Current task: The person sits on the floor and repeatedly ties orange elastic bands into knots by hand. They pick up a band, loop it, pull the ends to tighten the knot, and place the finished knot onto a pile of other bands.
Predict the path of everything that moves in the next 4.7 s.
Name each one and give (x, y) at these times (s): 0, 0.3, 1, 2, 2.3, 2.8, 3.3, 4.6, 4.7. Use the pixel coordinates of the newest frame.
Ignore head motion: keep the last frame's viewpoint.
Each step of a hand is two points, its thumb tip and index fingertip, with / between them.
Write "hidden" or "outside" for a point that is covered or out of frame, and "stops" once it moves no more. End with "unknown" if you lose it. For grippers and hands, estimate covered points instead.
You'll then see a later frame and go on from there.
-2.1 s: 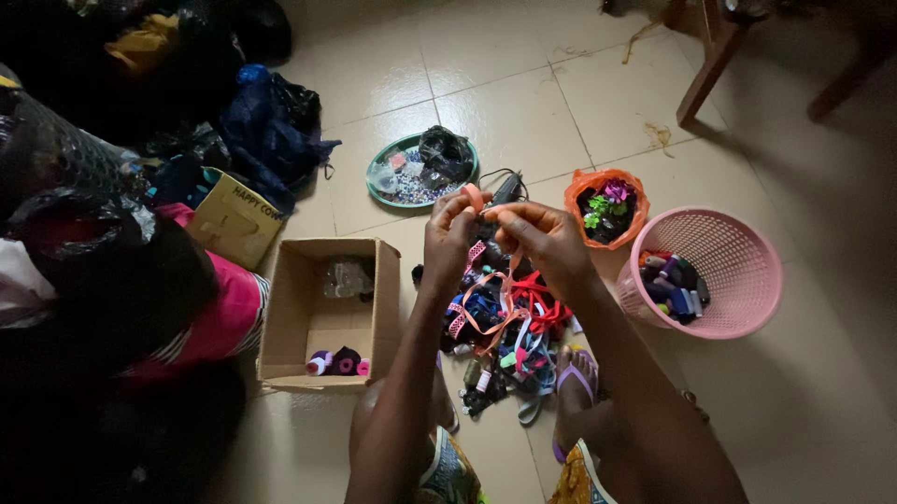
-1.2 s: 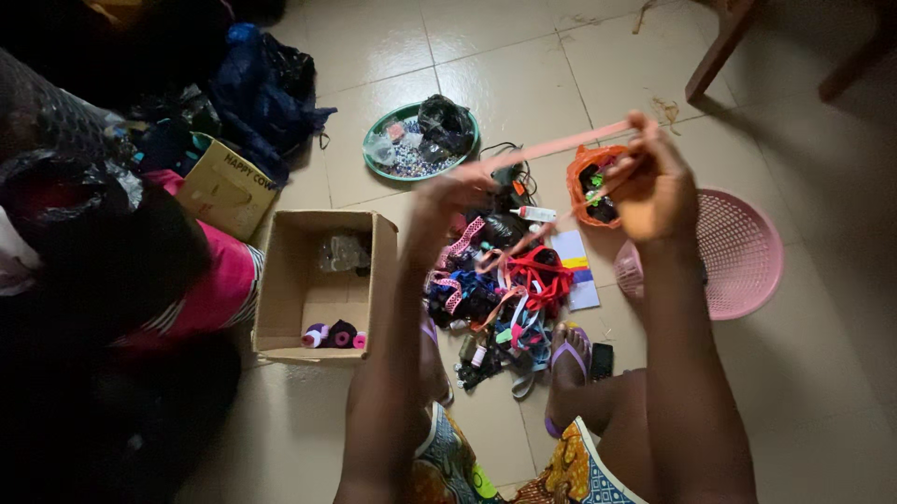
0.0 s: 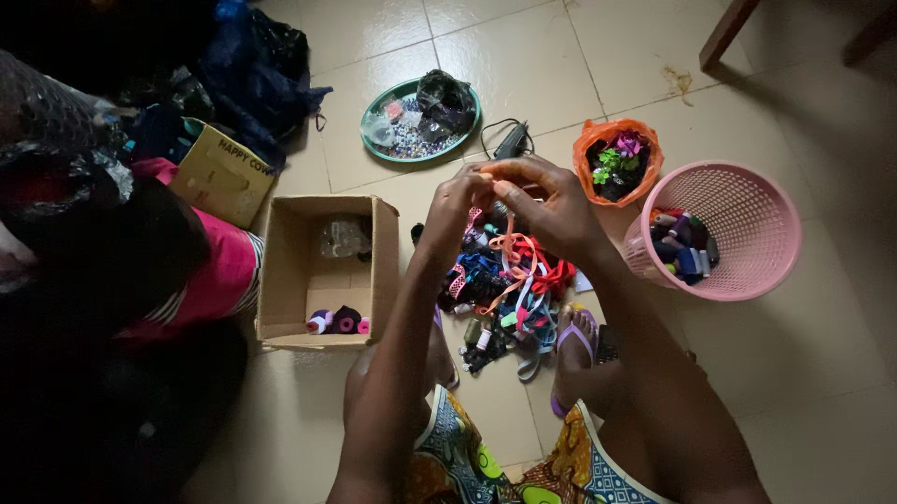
peach-orange elastic band roll: (485, 178) (484, 186) (481, 191) (365, 273) (366, 292) (397, 231) (515, 205) (459, 179) (458, 181)
green round tray of beads: (421, 120) (421, 120) (421, 120) (421, 120) (398, 82) (427, 152) stops
left hand: (479, 177)/(497, 184) (468, 162)/(495, 193) (467, 161)/(501, 176) (330, 256)/(383, 256) (331, 275)/(377, 286) (375, 229)/(394, 234) (512, 208)/(531, 206) (438, 145)/(491, 160) (437, 146)/(486, 162)
right hand: (500, 189)/(487, 170) (495, 194)/(487, 172) (489, 197)/(481, 177) (445, 163)/(434, 136) (436, 175)/(428, 164) (446, 211)/(444, 194) (522, 222)/(507, 204) (487, 197)/(483, 181) (486, 201)/(482, 182)

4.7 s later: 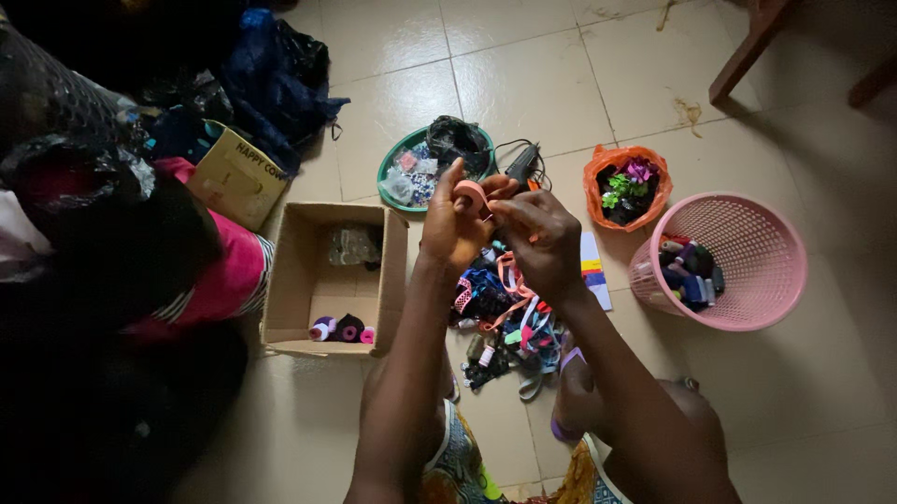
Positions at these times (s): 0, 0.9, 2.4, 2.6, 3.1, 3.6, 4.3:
peach-orange elastic band roll: (471, 196) (474, 178) (526, 200) (488, 178) (404, 165) (492, 186) (497, 191)
left hand: (452, 161)/(498, 179) (443, 163)/(474, 166) (529, 210)/(526, 220) (472, 182)/(495, 197) (373, 159)/(409, 145) (476, 180)/(504, 164) (487, 166)/(522, 176)
right hand: (497, 217)/(494, 199) (496, 223)/(491, 207) (600, 160)/(573, 152) (684, 133)/(661, 120) (600, 159)/(567, 157) (542, 184)/(531, 175) (504, 204)/(497, 187)

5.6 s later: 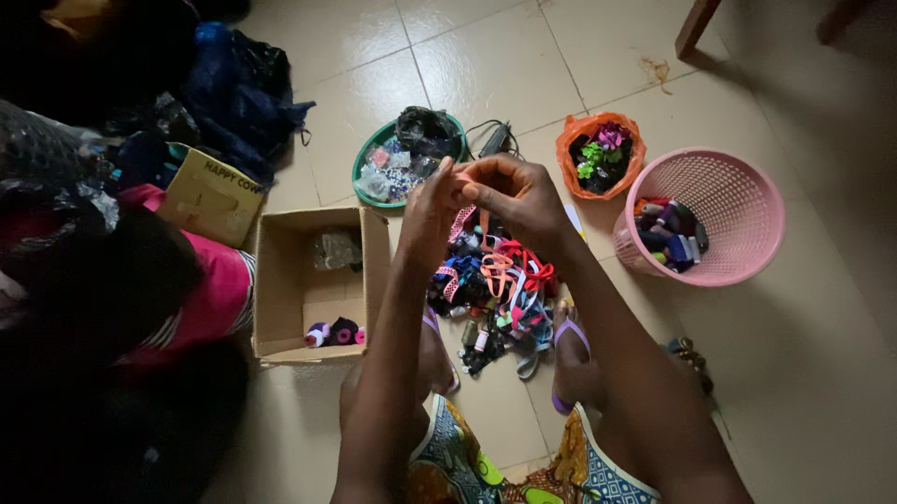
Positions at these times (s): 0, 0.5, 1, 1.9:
peach-orange elastic band roll: (461, 182) (464, 187) (448, 185) (464, 209)
left hand: (443, 165)/(477, 173) (447, 168)/(476, 178) (425, 160)/(456, 167) (464, 200)/(467, 208)
right hand: (469, 188)/(463, 176) (477, 186)/(469, 176) (473, 198)/(465, 167) (497, 253)/(501, 255)

